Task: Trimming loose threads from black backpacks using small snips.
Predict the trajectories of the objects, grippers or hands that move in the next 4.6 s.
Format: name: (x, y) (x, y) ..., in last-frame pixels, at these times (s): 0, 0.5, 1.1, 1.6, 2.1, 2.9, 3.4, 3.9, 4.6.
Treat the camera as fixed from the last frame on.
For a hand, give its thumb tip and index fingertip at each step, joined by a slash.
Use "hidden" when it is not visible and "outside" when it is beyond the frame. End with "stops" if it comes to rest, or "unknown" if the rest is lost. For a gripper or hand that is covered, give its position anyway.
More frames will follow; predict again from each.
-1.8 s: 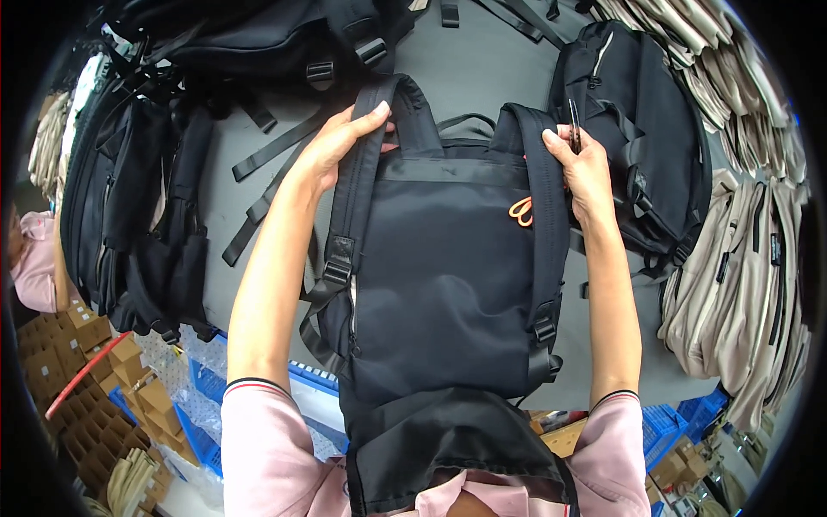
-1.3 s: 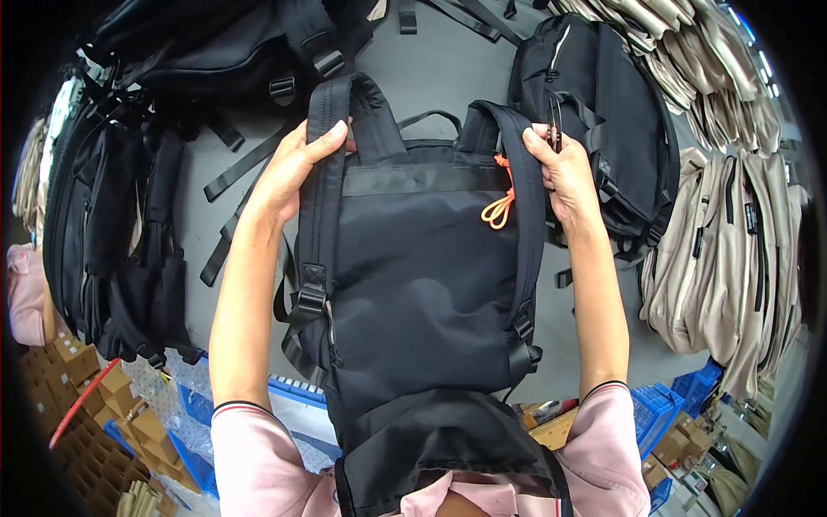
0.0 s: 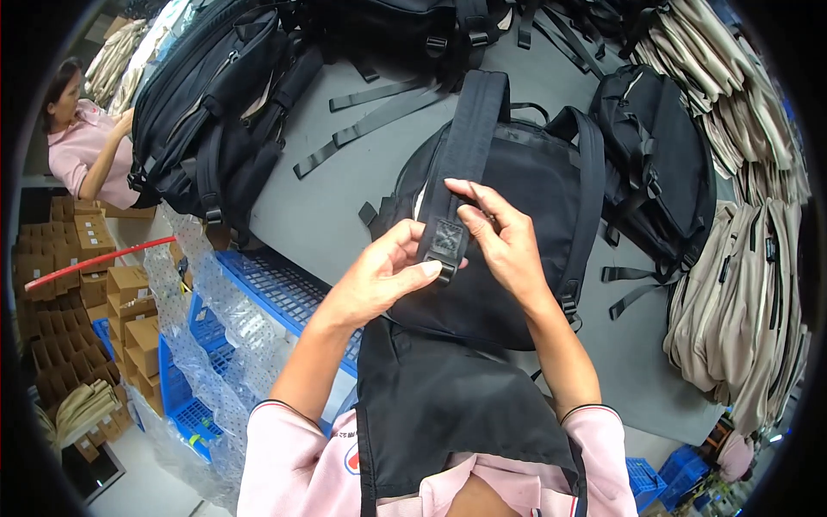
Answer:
black backpack: (491, 226) (486, 246) (494, 240) (496, 236) (496, 236) (493, 235) (492, 233) (505, 231) (498, 236)
thread snips with orange cord: (485, 215) (515, 276) (537, 270) (520, 285) (533, 283) (520, 272) (483, 247) (524, 201) (508, 272)
left hand: (440, 265)/(446, 242) (441, 284)/(446, 250) (462, 289)/(463, 257) (470, 300)/(472, 268) (471, 304)/(475, 270) (466, 301)/(469, 269) (468, 304)/(444, 253) (498, 286)/(490, 268) (459, 251)/(473, 256)
right hand: (458, 214)/(453, 183) (487, 277)/(509, 251) (520, 273)/(535, 253) (510, 284)/(526, 269) (519, 289)/(530, 275) (512, 274)/(522, 264) (468, 247)/(486, 230) (504, 200)/(485, 206) (504, 278)/(511, 256)

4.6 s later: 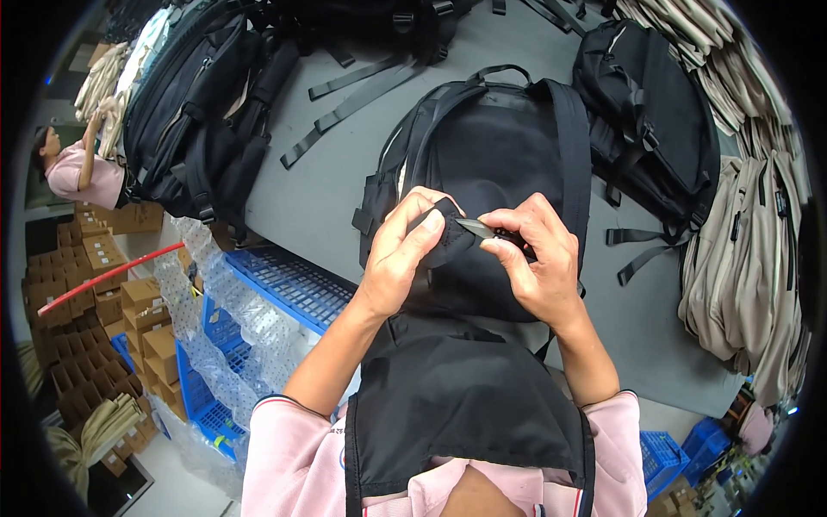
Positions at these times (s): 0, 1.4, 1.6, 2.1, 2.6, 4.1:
thread snips with orange cord: (491, 234) (499, 219) (487, 218) (473, 208) (475, 220) (496, 207)
left hand: (433, 215)/(452, 221) (495, 100)/(495, 82) (476, 162)/(477, 140) (400, 120)/(404, 104) (386, 126)/(383, 129) (447, 239)/(470, 185)
right hand: (488, 241)/(492, 217) (467, 211)/(467, 189) (461, 215)/(460, 188) (462, 215)/(462, 183) (460, 223)/(460, 196) (480, 217)/(482, 202)

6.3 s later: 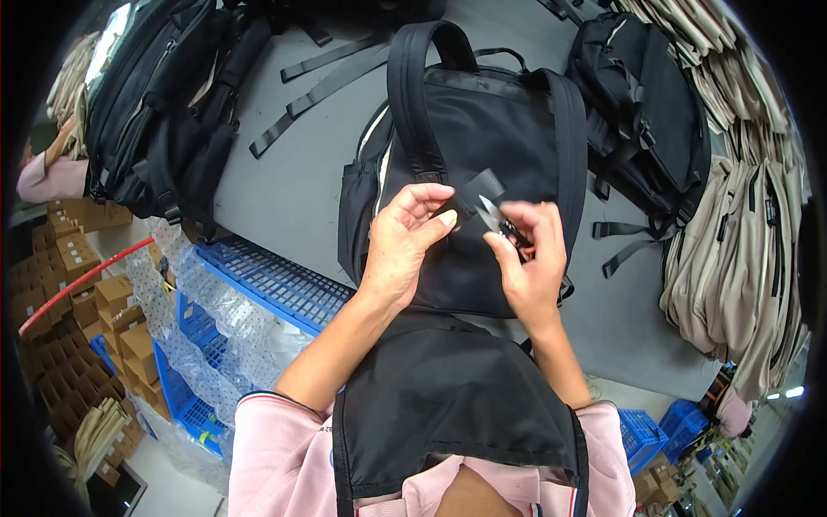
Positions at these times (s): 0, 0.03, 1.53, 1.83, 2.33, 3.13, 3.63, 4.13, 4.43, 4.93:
black backpack: (463, 187) (462, 188) (464, 203) (476, 203) (466, 205) (498, 232) (528, 260) (536, 241) (535, 242) (528, 242)
thread snips with orange cord: (501, 224) (501, 223) (413, 261) (428, 249) (473, 224) (500, 368) (535, 374) (548, 369) (573, 367) (557, 344)
left hand: (455, 217)/(453, 188) (455, 216)/(454, 188) (366, 239)/(346, 236) (376, 241)/(374, 257) (376, 240)/(398, 248) (450, 311)/(461, 308) (484, 371)/(467, 347) (497, 331)/(512, 325) (509, 330)/(505, 332) (506, 330)/(502, 333)
right hand: (488, 233)/(506, 206) (487, 230)/(508, 200) (423, 260)/(408, 244) (436, 248)/(427, 241) (459, 223)/(469, 227) (484, 351)/(506, 333) (530, 357)/(538, 348) (524, 340)/(542, 346) (545, 366)/(574, 350) (559, 352)/(566, 334)

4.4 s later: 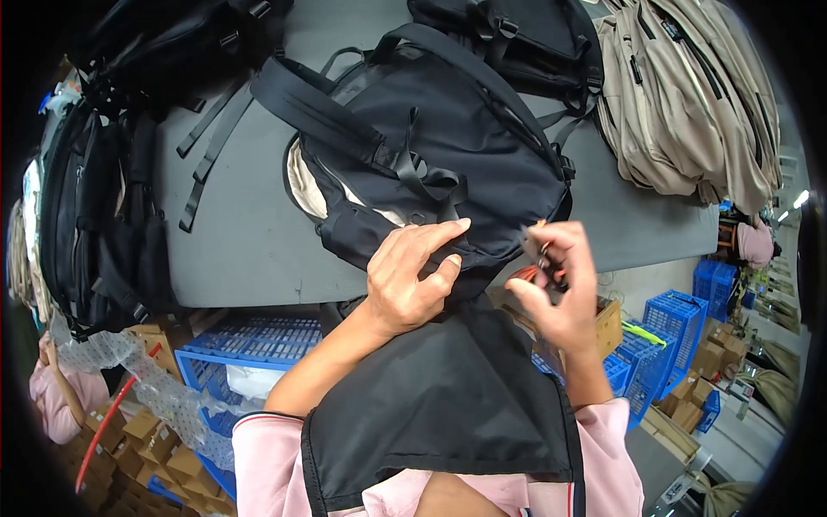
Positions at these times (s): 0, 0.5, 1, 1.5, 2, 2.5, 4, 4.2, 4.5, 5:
black backpack: (429, 162) (425, 167) (425, 166) (428, 164) (430, 163) (365, 157) (376, 145) (378, 147) (370, 156) (396, 162)
thread snips with orange cord: (543, 258) (510, 244) (510, 240) (528, 225) (513, 233) (550, 219) (527, 229) (512, 216) (501, 212) (518, 196)
right hand: (514, 273)/(532, 241) (517, 251)/(513, 229) (517, 248)/(514, 229) (523, 239)/(520, 216) (512, 248)/(509, 225) (527, 218)/(526, 211) (505, 214)/(515, 203) (496, 203)/(502, 189) (480, 201)/(488, 200) (486, 196)/(495, 183)

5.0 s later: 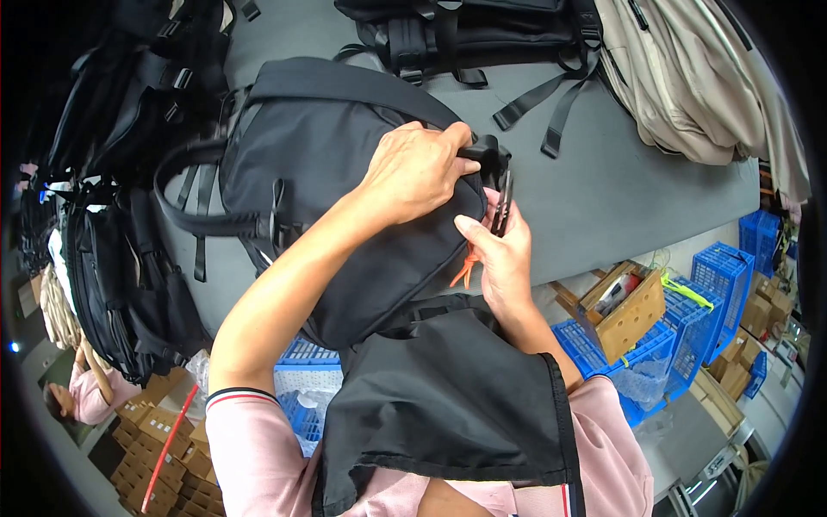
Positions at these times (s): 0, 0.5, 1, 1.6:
black backpack: (351, 200) (335, 222) stops
thread snips with orange cord: (501, 207) (488, 234) (484, 216) (483, 219)
left hand: (470, 165)/(454, 148) (422, 180)/(413, 184) stops
right hand: (458, 217)/(474, 192) (447, 251)/(448, 210) (489, 228)/(486, 201) (483, 227)/(481, 205)

